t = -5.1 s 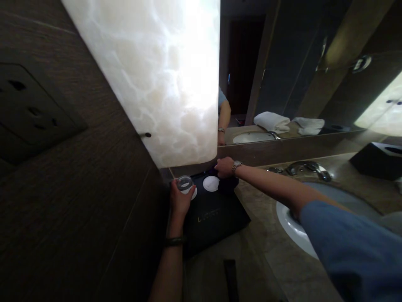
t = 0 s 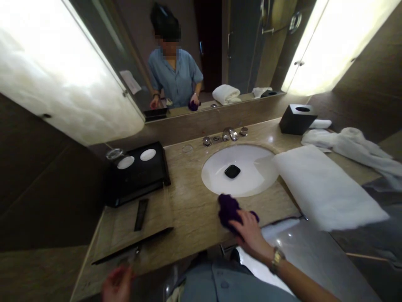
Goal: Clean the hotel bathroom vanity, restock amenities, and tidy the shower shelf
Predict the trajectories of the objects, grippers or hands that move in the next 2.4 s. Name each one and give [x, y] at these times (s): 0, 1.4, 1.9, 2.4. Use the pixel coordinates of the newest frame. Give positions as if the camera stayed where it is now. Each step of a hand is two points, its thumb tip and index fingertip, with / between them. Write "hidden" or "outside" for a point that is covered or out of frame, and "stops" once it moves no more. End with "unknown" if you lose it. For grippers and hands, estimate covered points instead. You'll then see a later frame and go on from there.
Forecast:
dark purple cleaning cloth: [231, 213] [173, 177] hidden hidden
folded white towel: [323, 186] [323, 186] [323, 186] [308, 181]
right hand: [240, 234]/[230, 220] [177, 193]/[175, 183] unknown

